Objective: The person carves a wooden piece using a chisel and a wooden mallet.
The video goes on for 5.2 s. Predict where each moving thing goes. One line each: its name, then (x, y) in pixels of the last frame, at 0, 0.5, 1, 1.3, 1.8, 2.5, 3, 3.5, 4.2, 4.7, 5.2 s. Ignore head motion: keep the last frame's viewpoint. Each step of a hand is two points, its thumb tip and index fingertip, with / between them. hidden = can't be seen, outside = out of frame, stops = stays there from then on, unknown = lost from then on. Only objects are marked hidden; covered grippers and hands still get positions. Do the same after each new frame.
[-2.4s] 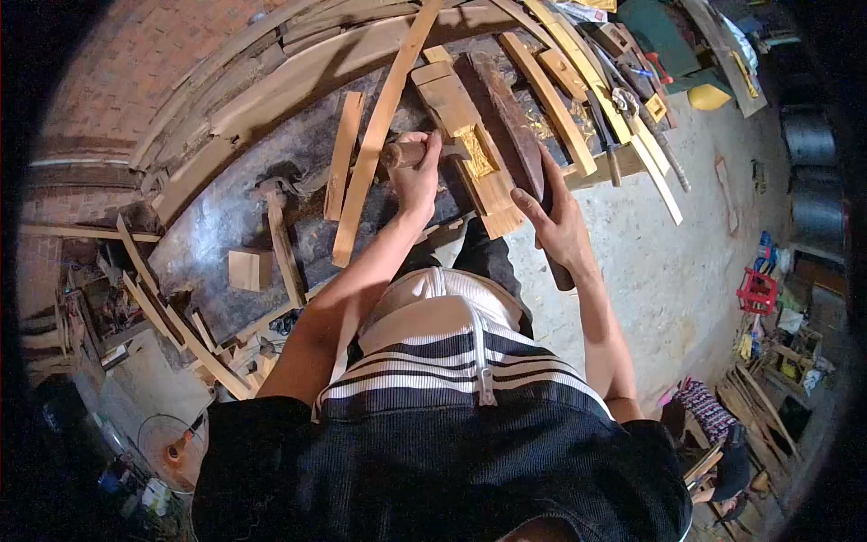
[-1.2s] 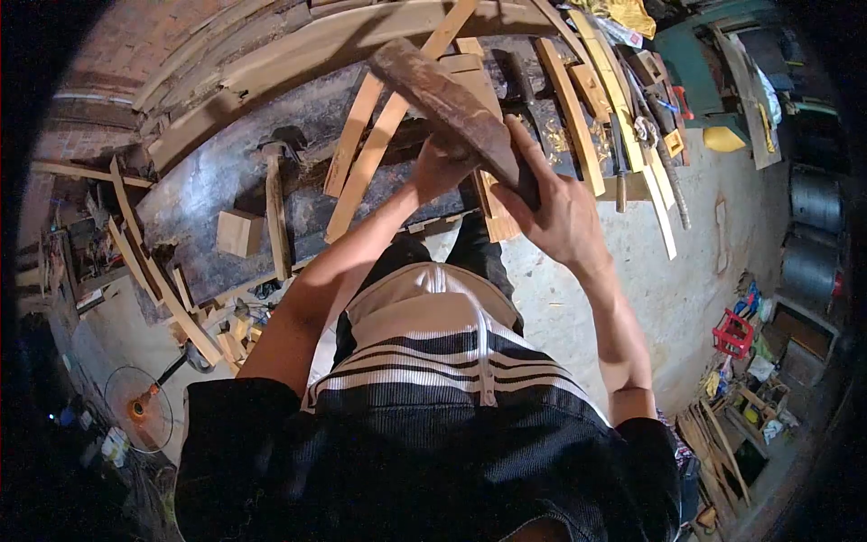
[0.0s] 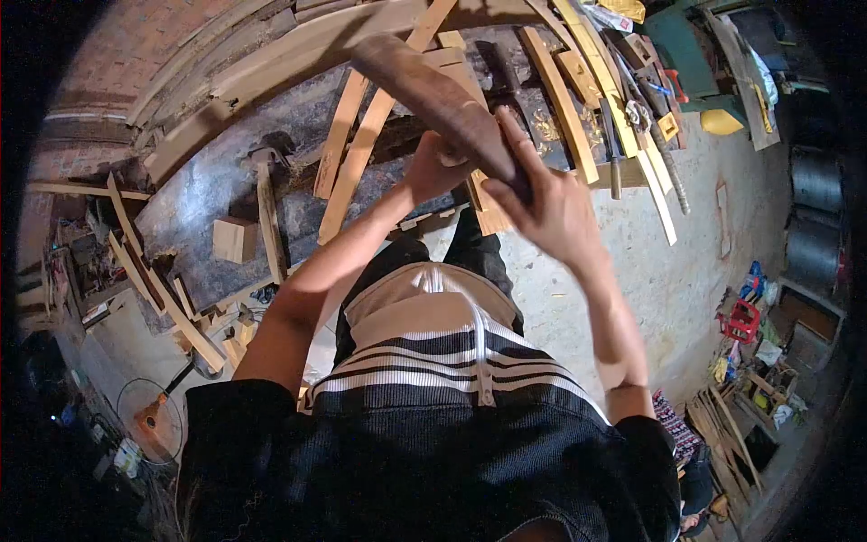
wooden-handled chisel: (455, 153) (467, 131) (432, 143) (424, 154) (440, 151) (455, 158) (453, 138) (452, 119) (460, 134) (465, 145) (439, 105)
dark wooden club mallet: (454, 119) (495, 104) (530, 129) (536, 133) (544, 138) (485, 123) (478, 130) (555, 146) (482, 122) (507, 111) (548, 137)
left hand: (485, 152)/(476, 151) (494, 142)/(486, 134) (475, 149)/(464, 148) (464, 142)/(453, 144) (481, 146)/(468, 154) (487, 157)/(487, 144) (497, 146)/(492, 130) (491, 127)/(482, 129) (496, 154)/(494, 140) (495, 159)/(486, 150) (478, 110)/(467, 114)
right hand: (492, 195)/(513, 122) (508, 185)/(553, 101) (520, 181)/(554, 131) (521, 189)/(558, 142) (528, 204)/(565, 155) (504, 213)/(544, 136) (514, 208)/(537, 130) (545, 201)/(582, 152) (515, 199)/(534, 126) (522, 182)/(553, 115) (541, 188)/(574, 142)

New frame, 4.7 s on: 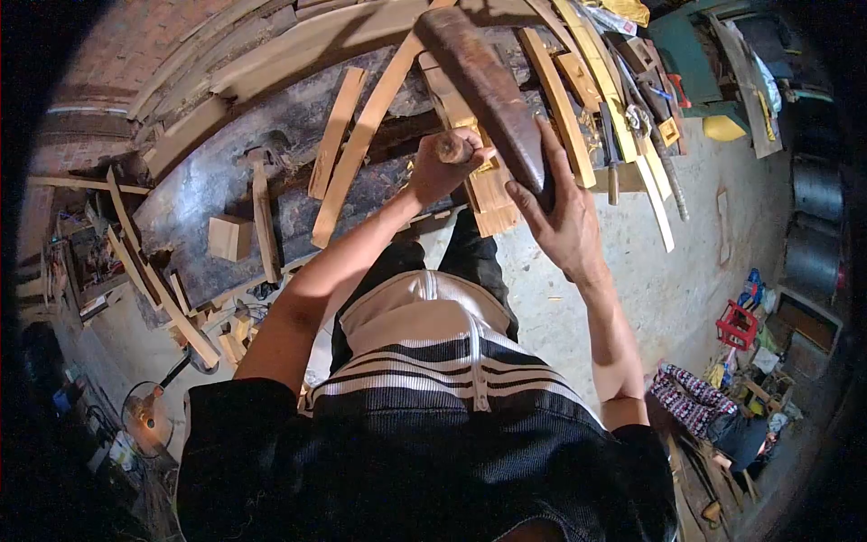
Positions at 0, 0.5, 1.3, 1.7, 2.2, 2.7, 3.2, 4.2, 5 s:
wooden-handled chisel: (457, 148) (431, 107) (465, 134) (443, 136) (419, 138) (444, 138) (456, 134) (459, 131) (426, 74)
dark wooden club mallet: (497, 115) (541, 141) (495, 90) (459, 111) (541, 145) (536, 160) (544, 150) (523, 143) (525, 203)
wooden block with carved mortise: (477, 152) (477, 152) (477, 152) (477, 152) (477, 152) (477, 152) (477, 152) (477, 152) (492, 138)
left hand: (487, 162)/(479, 153) (471, 112)/(460, 117) (492, 141)/(488, 130) (471, 128)/(471, 122) (453, 132)/(448, 136) (473, 130)/(466, 133) (491, 130)/(476, 135) (496, 133)/(485, 137) (464, 65)/(452, 84)
right hand: (511, 188)/(545, 120) (532, 194)/(567, 147) (509, 173)/(560, 85) (491, 184)/(515, 108) (532, 193)/(568, 150) (527, 207)/(562, 167) (539, 201)/(571, 159) (523, 197)/(555, 149) (522, 235)/(547, 206)

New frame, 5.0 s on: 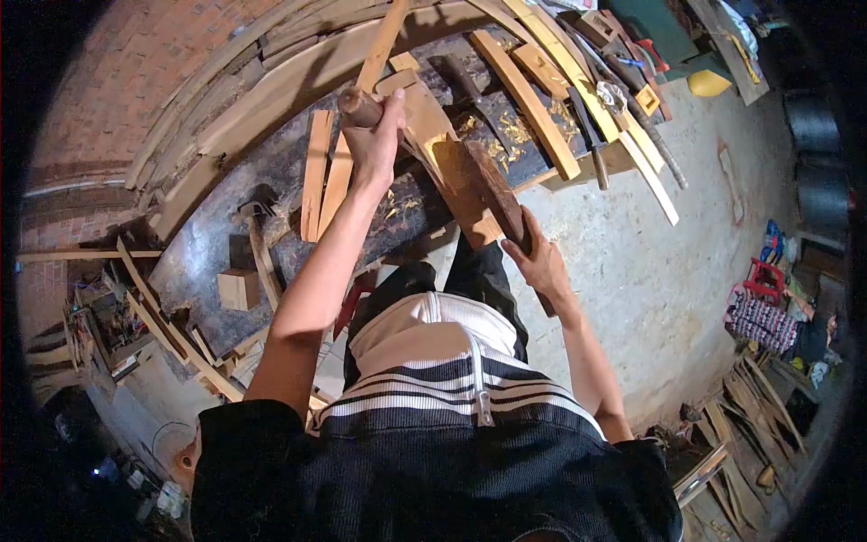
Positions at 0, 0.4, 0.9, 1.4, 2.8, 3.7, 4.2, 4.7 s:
wooden-handled chisel: (366, 111) (397, 123) (445, 157) hidden (428, 169) (386, 146) (415, 148) (399, 142)
dark wooden club mallet: (503, 210) (503, 207) (506, 203) (435, 139) (499, 149) (486, 147) (523, 165) (402, 141)
left hand: (399, 92)/(393, 114) (431, 105)/(422, 121) (482, 171)/(466, 170) (454, 158)/(456, 148) (461, 170)/(455, 173) (420, 138)/(412, 144) (456, 146)/(441, 157) (455, 175)/(458, 158)
right hand: (504, 243)/(527, 208) (505, 240)/(526, 207) (500, 227)/(514, 231) (471, 212)/(499, 154) (492, 212)/(530, 154) (487, 205)/(521, 152) (515, 211)/(545, 178) (463, 215)/(471, 134)

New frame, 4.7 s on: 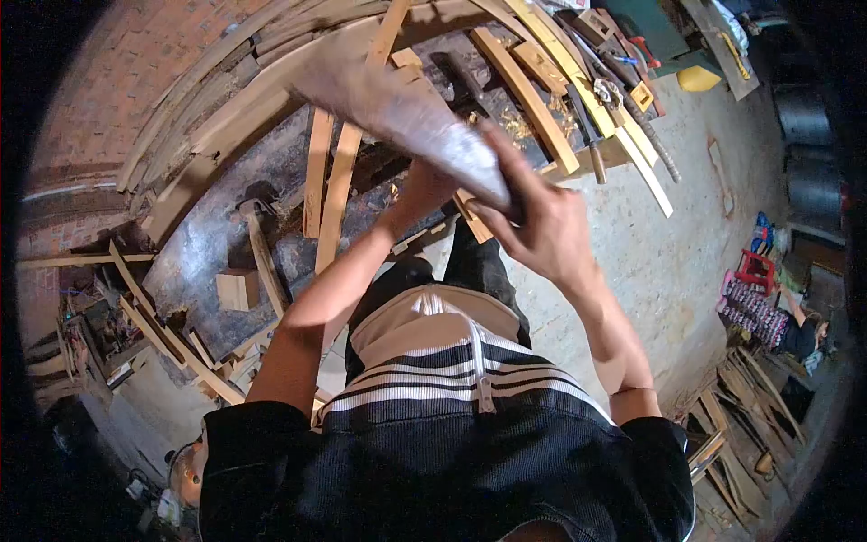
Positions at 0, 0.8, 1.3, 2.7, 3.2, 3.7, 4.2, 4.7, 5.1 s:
wooden-handled chisel: (412, 136) (386, 128) (439, 139) (437, 154) (431, 148) (425, 142) (414, 150) (403, 158) (399, 132)
dark wooden club mallet: (427, 133) (518, 140) (513, 116) (494, 122) (443, 128) (503, 143) (434, 134) (463, 146) (515, 151)
left hand: (465, 169)/(469, 152) (415, 109)/(410, 121) (476, 139)/(467, 147) (471, 146)/(458, 157) (448, 136)/(440, 127) (464, 140)/(457, 145) (466, 158)/(463, 148) (430, 153)/(426, 152) (435, 126)/(429, 136)
right hand: (486, 205)/(496, 127) (519, 188)/(549, 141) (516, 179)/(545, 125) (502, 196)/(537, 130) (476, 196)/(501, 121) (507, 205)/(537, 153) (487, 214)/(503, 138) (488, 203)/(507, 145) (518, 206)/(543, 158)

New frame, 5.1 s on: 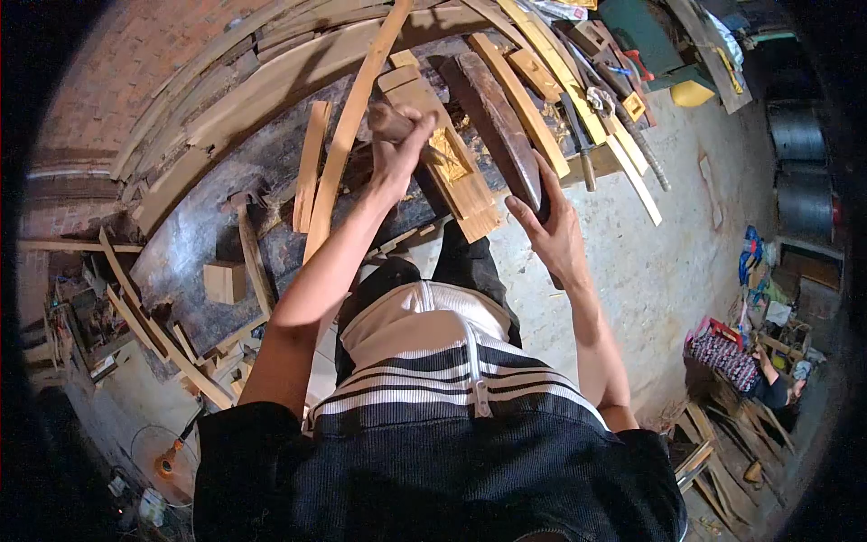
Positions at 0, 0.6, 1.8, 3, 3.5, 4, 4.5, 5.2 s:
wooden-handled chisel: (396, 125) hidden (422, 136) (378, 114) (429, 143) (418, 133) (407, 123) (410, 119)
dark wooden club mallet: (508, 146) (443, 130) (502, 155) (507, 135) (510, 136) (442, 115) (495, 121) (444, 114)
left hand: (431, 120)/(424, 130) (462, 156)/(460, 147) (462, 131)/(446, 140) (409, 98)/(400, 106) (462, 138)/(451, 144) (446, 133)/(441, 127) (447, 118)/(435, 124) (451, 133)/(448, 126)
right hand: (509, 199)/(536, 155) (485, 198)/(504, 126) (506, 195)/(533, 157) (501, 188)/(531, 143) (502, 190)/(535, 143) (471, 179)/(494, 113) (495, 176)/(528, 123) (478, 184)/(498, 111)

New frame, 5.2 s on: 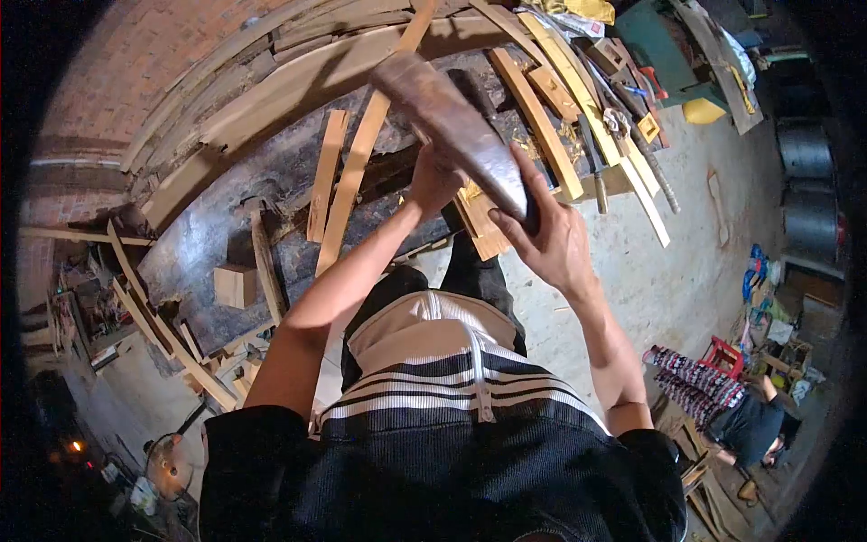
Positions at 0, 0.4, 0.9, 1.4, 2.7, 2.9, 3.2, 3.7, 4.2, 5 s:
wooden-handled chisel: (431, 141) (433, 138) (459, 175) (443, 179) (435, 142) (438, 153) (444, 164) (451, 167) (458, 158) (404, 145)
dark wooden club mallet: (467, 142) (518, 145) (470, 119) (525, 160) (545, 132) (545, 132) (536, 134) (539, 157) (595, 125) (520, 156)
dark flat-bladed tool with brown handle: (593, 164) (593, 164) (593, 164) (593, 164) (573, 122) (571, 111) (578, 125) stops
left hand: (471, 156)/(469, 149) (471, 142)/(458, 144) (491, 171)/(488, 170) (482, 168)/(465, 174) (466, 129)/(455, 136) (473, 138)/(459, 146) (481, 149)/(466, 155) (492, 158)/(475, 163) (492, 163)/(480, 168) (441, 135)/(433, 144)
right hand: (498, 216)/(522, 145) (512, 207)/(543, 159) (508, 223)/(538, 140) (521, 189)/(542, 165) (583, 144)/(587, 133) (579, 130)/(586, 114) (533, 172)/(547, 151) (525, 172)/(537, 165) (555, 142)/(570, 101) (515, 190)/(546, 135)

